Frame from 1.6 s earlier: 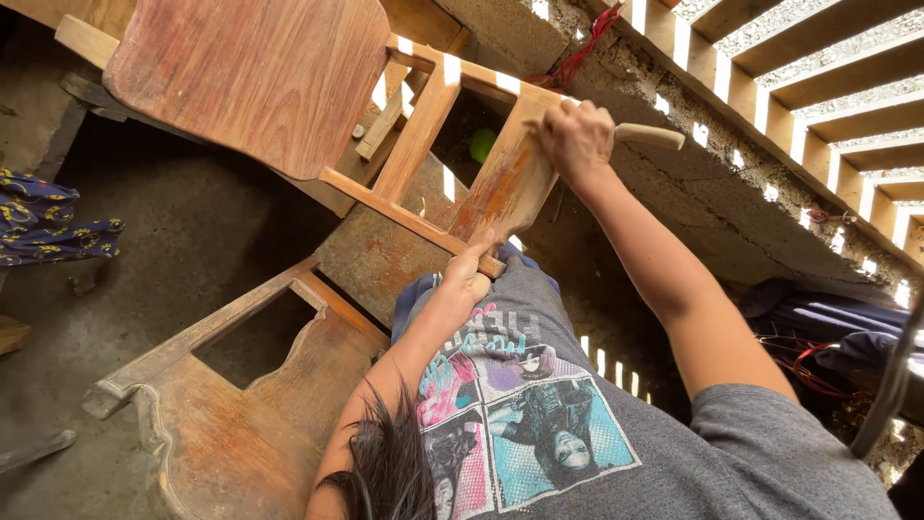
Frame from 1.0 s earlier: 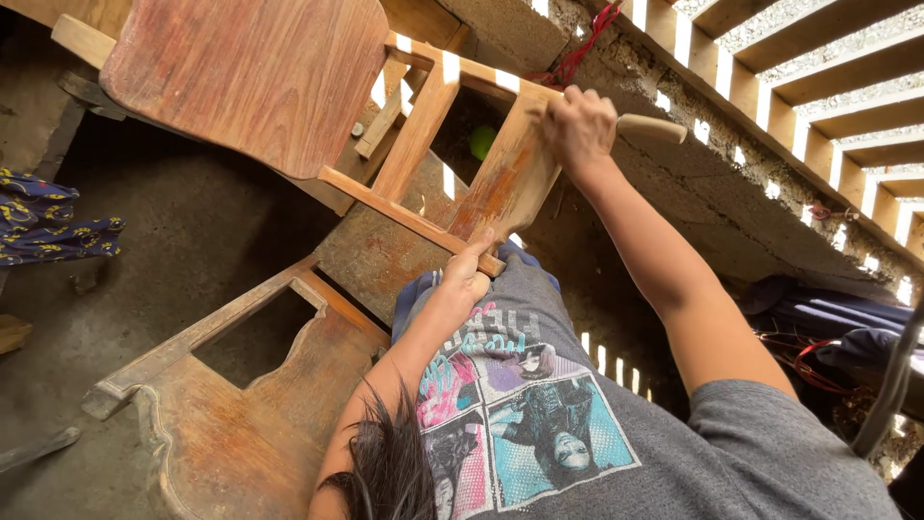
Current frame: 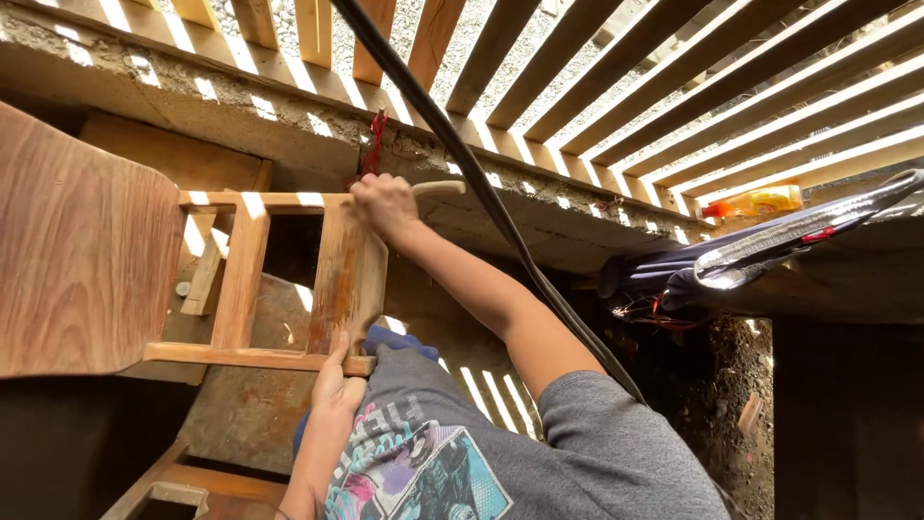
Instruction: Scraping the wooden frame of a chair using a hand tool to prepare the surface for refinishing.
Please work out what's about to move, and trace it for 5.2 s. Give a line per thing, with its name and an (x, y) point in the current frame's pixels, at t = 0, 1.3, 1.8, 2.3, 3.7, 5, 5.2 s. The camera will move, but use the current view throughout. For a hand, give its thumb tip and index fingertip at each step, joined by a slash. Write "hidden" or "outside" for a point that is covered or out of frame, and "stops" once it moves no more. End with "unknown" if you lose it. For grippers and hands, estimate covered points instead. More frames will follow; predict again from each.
wooden chair with reddish seat: (241, 277) (248, 256) (243, 259) (255, 253) (260, 253) (253, 263) (249, 259)
knife with pale wooden handle: (404, 192) (401, 216) (405, 182) (404, 168) (391, 191) (420, 203) (424, 198)
left hand: (346, 329)/(348, 331) (359, 305)/(361, 320) (356, 307)/(358, 324) (361, 306)/(367, 321) (363, 305)/(371, 319) (355, 306)/(364, 323) (353, 308)/(362, 323)
right hand: (355, 199)/(360, 200) (351, 231)/(361, 228) (350, 195)/(365, 192) (346, 191)/(362, 183) (346, 215)/(354, 211) (368, 213)/(381, 212) (371, 213)/(385, 213)

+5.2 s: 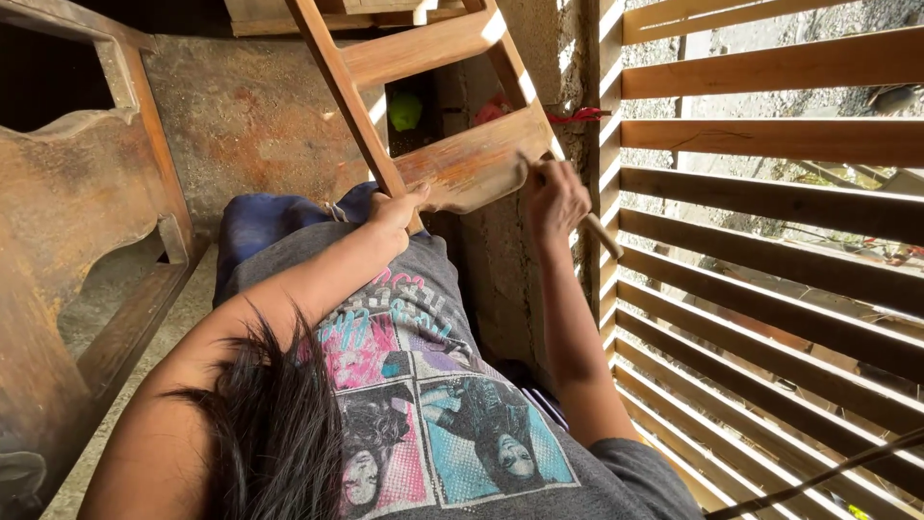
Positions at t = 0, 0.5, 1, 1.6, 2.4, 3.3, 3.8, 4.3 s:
wooden chair with reddish seat: (419, 49) (421, 50) (414, 38) (418, 30) (417, 26) (433, 23) (442, 26) (428, 25)
knife with pale wooden handle: (575, 207) (553, 213) (569, 210) (582, 207) (576, 210) (584, 196) (574, 194) (571, 205)
left hand: (428, 187)/(398, 198) (426, 188)/(397, 197) (410, 182)/(382, 192) (409, 171)/(378, 183) (414, 170)/(382, 181) (415, 168)/(396, 181) (422, 166)/(400, 178) (410, 165)/(377, 179)
right hand: (532, 162)/(538, 175) (520, 162)/(523, 179) (533, 160)/(540, 176) (545, 162)/(554, 176) (545, 162)/(546, 180) (563, 144)/(566, 163) (564, 155)/(562, 151) (558, 164)/(553, 163)

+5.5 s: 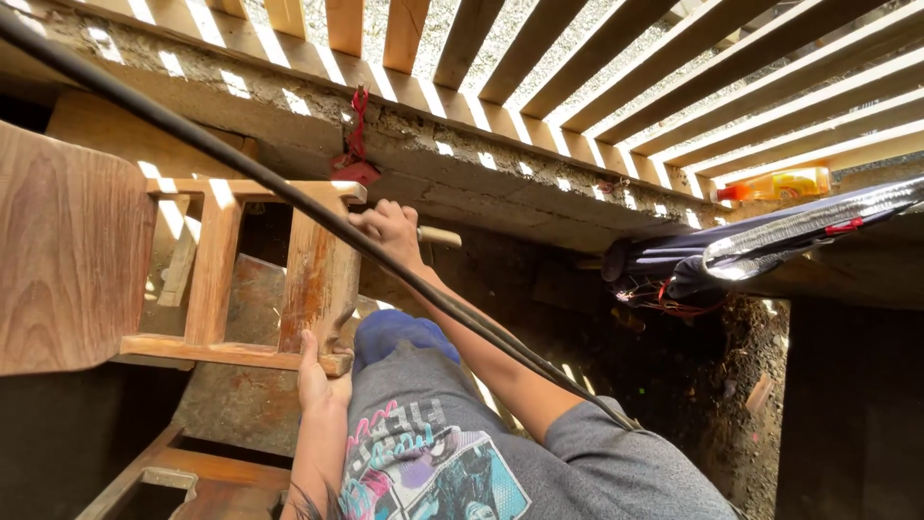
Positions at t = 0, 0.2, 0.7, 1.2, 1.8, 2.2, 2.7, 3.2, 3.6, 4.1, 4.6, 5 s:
wooden chair with reddish seat: (214, 267) (213, 265) (211, 270) (209, 272) (214, 263) (209, 270) (214, 260) (210, 250) (212, 247) (211, 254) stops
knife with pale wooden handle: (401, 231) (400, 232) (385, 218) (387, 229) (394, 239) (383, 238) (388, 229) (393, 227) (401, 232) (391, 217) (392, 225) (395, 232)
right hand: (357, 221)/(358, 228) (359, 220)/(360, 230) (348, 214)/(347, 219) (346, 225)/(347, 226) (353, 229)/(353, 229) (344, 228)/(347, 235) (350, 231)/(348, 234) (359, 222)/(354, 217) (369, 224)/(363, 218) (354, 210)/(350, 208) (358, 219)/(356, 216) (383, 207)/(379, 200)

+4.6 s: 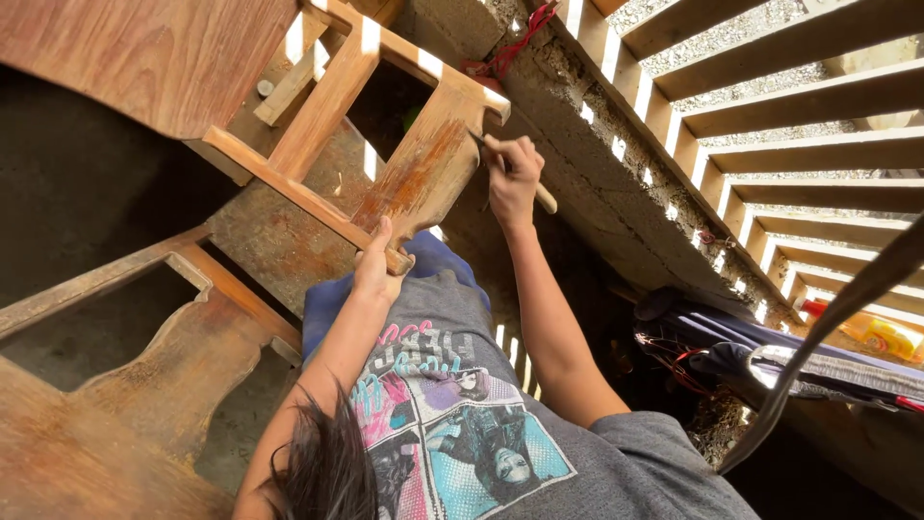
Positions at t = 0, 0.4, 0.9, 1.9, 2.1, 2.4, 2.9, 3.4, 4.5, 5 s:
wooden chair with reddish seat: (322, 107) (325, 112) (334, 108) (353, 108) (355, 119) (366, 115) (369, 111) (357, 120) (334, 119) (328, 131)
knife with pale wooden handle: (514, 168) (511, 175) (518, 185) (513, 170) (513, 184) (513, 224) (516, 185) (504, 192) (517, 163) (511, 159)
left hand: (385, 214)/(380, 238) (381, 214)/(382, 233) (382, 215)/(386, 230) (394, 227)/(410, 228) (391, 223)/(409, 229) (396, 210)/(405, 230) (392, 206)/(403, 227) (385, 218)/(391, 240) (382, 217)/(389, 239) (349, 230)/(390, 221)
right hand: (485, 145)/(486, 142) (513, 145)/(512, 136) (480, 153)/(477, 154) (497, 153)/(494, 132) (527, 150)/(526, 139) (542, 187)/(528, 190) (500, 173)/(509, 187) (485, 182)/(498, 189) (502, 158)/(511, 176) (504, 165)/(507, 176)

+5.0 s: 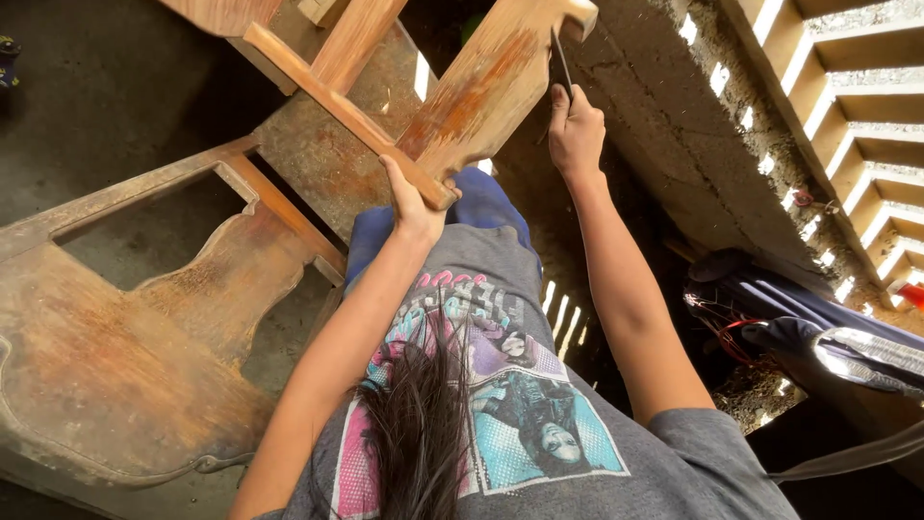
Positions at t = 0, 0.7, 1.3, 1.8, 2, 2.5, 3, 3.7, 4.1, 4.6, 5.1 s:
wooden chair with reddish seat: (358, 36) (389, 99) (401, 101) (398, 106) (399, 107) (406, 109) (406, 115) (429, 97) (424, 99) (409, 87) (388, 59)
knife with pale wooden handle: (567, 90) (476, 169) (493, 176) (484, 179) (482, 177) (498, 173) (498, 182) (507, 173) (517, 174) (541, 163) (532, 160)
left hand: (377, 159)/(421, 152) (394, 128)/(420, 140) (390, 131)/(430, 124) (399, 137)/(434, 135) (400, 140)/(437, 127) (472, 157)/(463, 144) (475, 165)/(460, 149) (465, 129)/(482, 119) (449, 132)/(479, 124) (438, 121)/(471, 122) (428, 118)/(466, 126)
right hand: (558, 96)/(559, 110) (469, 174)/(480, 182) (485, 179)/(486, 172) (479, 180)/(479, 172) (489, 180)/(485, 168) (487, 184)/(498, 190) (499, 184)/(503, 188) (509, 176)/(511, 179) (521, 182)/(521, 182) (523, 176)/(530, 195) (523, 167)/(529, 185)

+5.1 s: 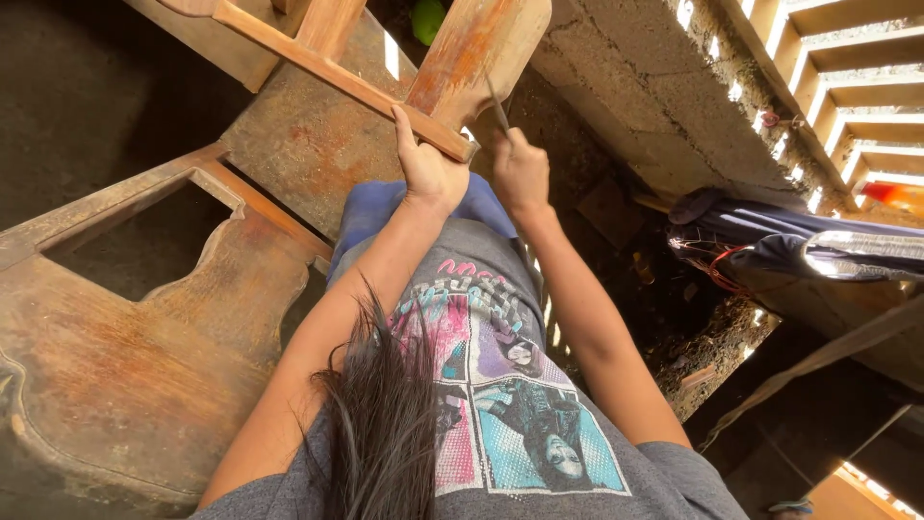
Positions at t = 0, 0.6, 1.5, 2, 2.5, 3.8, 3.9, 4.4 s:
wooden chair with reddish seat: (332, 29) (329, 32) outside outside outside (359, 11) stops
knife with pale wooden handle: (505, 127) (502, 135) (459, 134) (452, 128) (468, 137) (475, 175) (476, 173) (472, 160)
left hand: (389, 96)/(431, 98) (387, 91)/(429, 92) (374, 107)/(395, 124) (363, 122)/(392, 124) (411, 129)/(418, 134) (455, 158)/(446, 83) (456, 158)/(446, 85) (437, 157)/(438, 163)
right hand: (496, 136)/(505, 155) (492, 136)/(505, 153) (477, 124)/(454, 148) (470, 123)/(452, 136) (497, 127)/(448, 159) (448, 186)/(458, 207) (448, 183)/(458, 206) (473, 161)/(456, 186)

